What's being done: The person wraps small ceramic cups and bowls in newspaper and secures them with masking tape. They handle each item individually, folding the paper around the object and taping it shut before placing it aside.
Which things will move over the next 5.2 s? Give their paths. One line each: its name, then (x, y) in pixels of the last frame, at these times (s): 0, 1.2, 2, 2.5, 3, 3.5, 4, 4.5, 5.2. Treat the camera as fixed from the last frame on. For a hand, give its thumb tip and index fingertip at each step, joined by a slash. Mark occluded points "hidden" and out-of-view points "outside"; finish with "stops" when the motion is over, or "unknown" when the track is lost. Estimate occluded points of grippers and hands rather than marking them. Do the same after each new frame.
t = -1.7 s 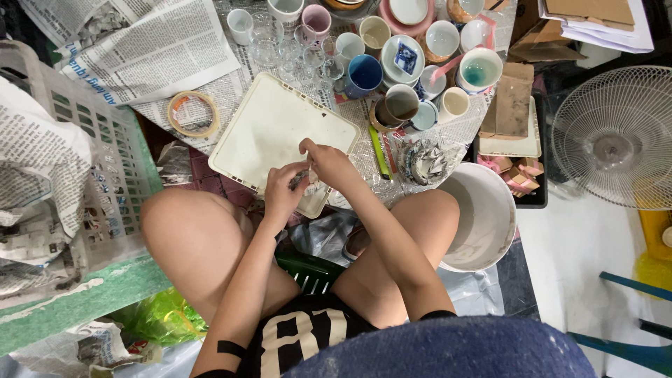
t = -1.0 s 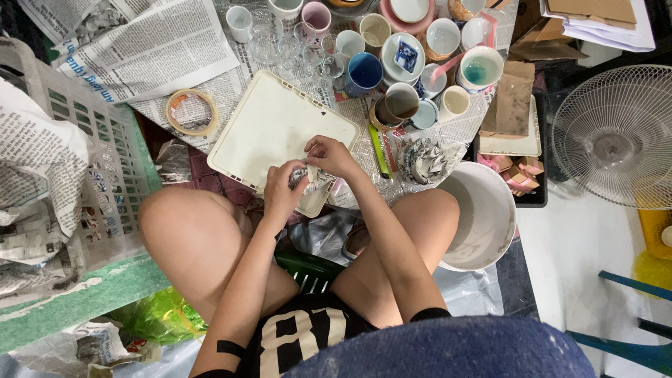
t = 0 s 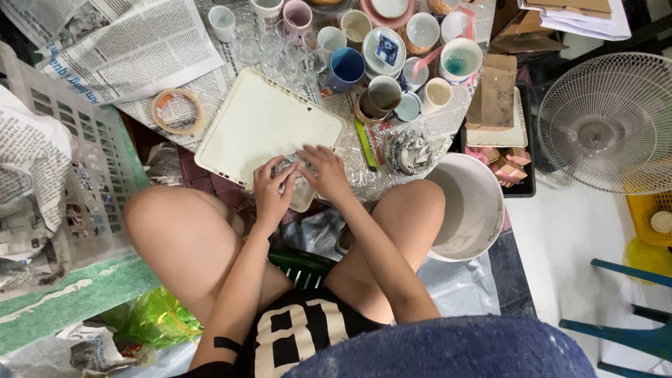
small newspaper-wrapped cup: (292, 172) (302, 174) (309, 174) (351, 167) (472, 136) (464, 132) (466, 130) (459, 135) (459, 135)
white bowl with turquoise center: (460, 60) (460, 60) (460, 60) (460, 60) (460, 60) (460, 60) (460, 60) (460, 60) (498, 72)
left hand: (295, 176)/(295, 162) (300, 190)/(284, 156) (292, 171)/(293, 168) (285, 163)/(291, 164) (311, 168)/(310, 167) (317, 172)/(318, 172) (325, 173)/(322, 173) (333, 175)/(330, 174) (334, 180)/(330, 177)
right hand: (299, 164)/(300, 150) (318, 156)/(314, 142) (317, 158)/(314, 157) (362, 157)/(356, 154) (486, 126)/(489, 134) (467, 126)/(464, 130) (457, 135)/(465, 132) (469, 130)/(484, 129) (487, 88)/(499, 85)

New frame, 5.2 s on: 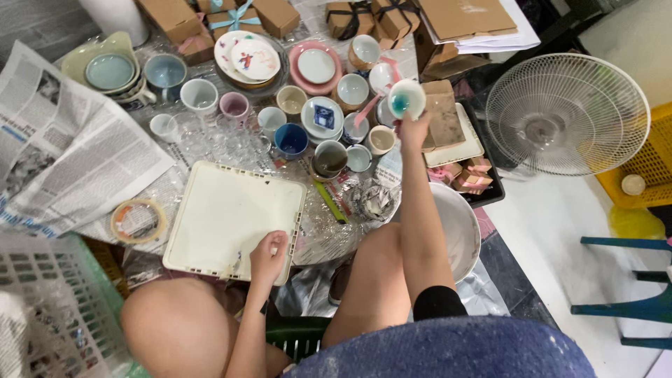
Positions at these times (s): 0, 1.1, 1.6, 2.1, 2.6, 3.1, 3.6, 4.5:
white bowl with turquoise center: (406, 100) (242, 226) (239, 225) (239, 234) (247, 238) (244, 242) (242, 244) (238, 246)
crumpled newspaper with red headline: hidden hidden hidden hidden outside outside (4, 276) (1, 270)
crumpled newspaper scrap with plain text: hidden hidden hidden outside outside outside (95, 287) (81, 289)
left hand: (286, 237)/(283, 235) (235, 234)/(229, 222) (230, 237)/(222, 228) (198, 259)/(190, 245) outside outside outside outside
right hand: (407, 112)/(418, 106) (261, 223)/(261, 212) (268, 219)/(268, 211) (264, 241)/(260, 229) (261, 243)/(262, 238) stops

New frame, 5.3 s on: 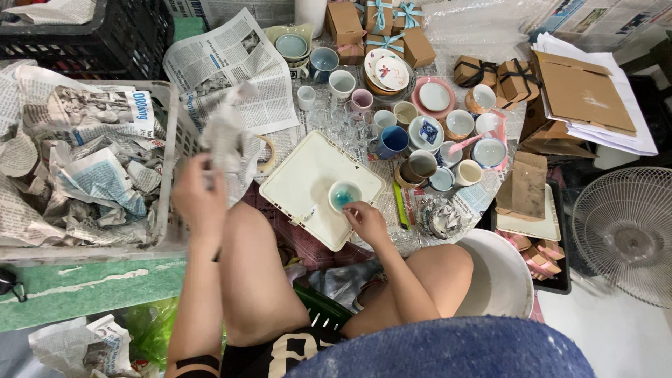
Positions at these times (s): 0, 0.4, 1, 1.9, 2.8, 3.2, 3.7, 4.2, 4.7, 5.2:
white bowl with turquoise center: (344, 196) (345, 199) (347, 204) (347, 204) (347, 204) hidden hidden hidden (344, 206) (394, 203)
crumpled newspaper with red headline: (229, 136) (323, 180) (304, 179) (294, 135) (109, 123) (128, 154) stops
crumpled newspaper scrap with plain text: (239, 173) (356, 178) (377, 187) (6, 198) hidden hidden hidden hidden hidden hidden
newspaper piece with blue headline: hidden hidden hidden hidden (79, 184) (241, 160) (349, 196) (343, 206) (298, 170) (327, 184)
left hand: (220, 168)/(215, 160) (332, 221)/(341, 211) (302, 197)/(296, 178) (100, 200)/(47, 189) (177, 197)/(168, 190) (275, 222)/(282, 214) (336, 210)/(315, 195) (319, 198)/(316, 189) (276, 172)/(269, 176) (314, 189)/(310, 186)
right hand: (344, 212)/(344, 207) (361, 203)/(356, 200) (388, 192)/(392, 188) (311, 164)/(317, 149) (172, 223)/(162, 197) (320, 176)/(304, 171) (335, 235)/(331, 222) (356, 219)/(356, 212) (358, 213)/(368, 205) (397, 208)/(388, 206)

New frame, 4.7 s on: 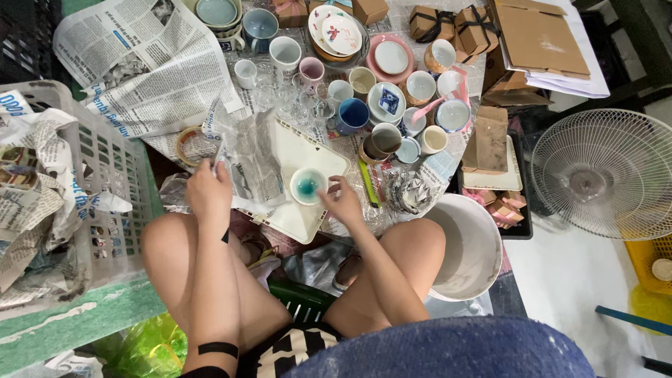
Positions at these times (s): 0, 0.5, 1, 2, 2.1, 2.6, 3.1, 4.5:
white bowl with turquoise center: (308, 186) (360, 176) (297, 229) (309, 183) (304, 186) (297, 186) (300, 182) (302, 182)
newspaper piece with blue headline: (248, 158) (285, 166) (306, 170) (308, 162) (303, 160) (298, 160) (306, 163) (305, 162)
left hand: (222, 165)/(216, 169) (271, 175)/(266, 170) (306, 196)/(301, 184) (279, 201)/(266, 168) (275, 197)/(263, 166) (286, 191)/(274, 165) (299, 221)/(299, 188) (306, 207)/(302, 199)
right hand: (324, 191)/(334, 180) (364, 181)/(354, 179) (308, 230)/(296, 221) (320, 190)/(322, 181) (316, 191)/(318, 183) (310, 190)/(310, 184) (328, 197)/(322, 197) (324, 193)/(325, 174)

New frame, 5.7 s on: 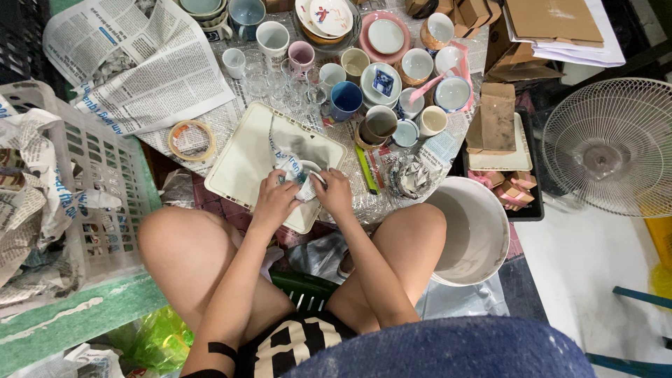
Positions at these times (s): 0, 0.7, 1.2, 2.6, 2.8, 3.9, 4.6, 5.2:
white bowl with turquoise center: (304, 178) (304, 185) (308, 187) (312, 183) stops
newspaper piece with blue headline: (302, 158) (304, 159) (304, 164) (316, 162) stops
left hand: (300, 205)/(298, 189) (303, 208)/(302, 198) (309, 211)/(301, 198) (310, 197)/(307, 196) (310, 193)/(306, 193) (302, 205)/(304, 194) (316, 210)/(309, 197) (313, 207)/(316, 198)
right hand: (311, 177)/(317, 176) (316, 177)/(321, 177) (325, 176)/(335, 173) (329, 189)/(345, 179) (325, 212)/(323, 194) (307, 204)/(318, 178) (337, 186)/(342, 170) (333, 185)/(336, 179)

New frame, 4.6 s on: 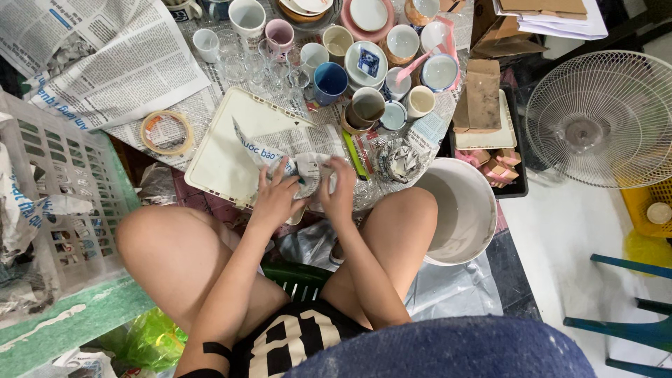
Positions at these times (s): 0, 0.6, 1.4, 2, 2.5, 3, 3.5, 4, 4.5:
newspaper piece with blue headline: (294, 155) (295, 155) (301, 149) (306, 149) (300, 150) (303, 153) (304, 164) (299, 163) (298, 160)
right hand: (324, 177)/(328, 161) (319, 177)/(322, 170) (305, 171)/(300, 164) (324, 183)/(316, 181) (307, 172)/(306, 176) (308, 177)/(305, 163) (332, 195)/(325, 166) (300, 182)/(303, 180) (305, 172)/(306, 170)

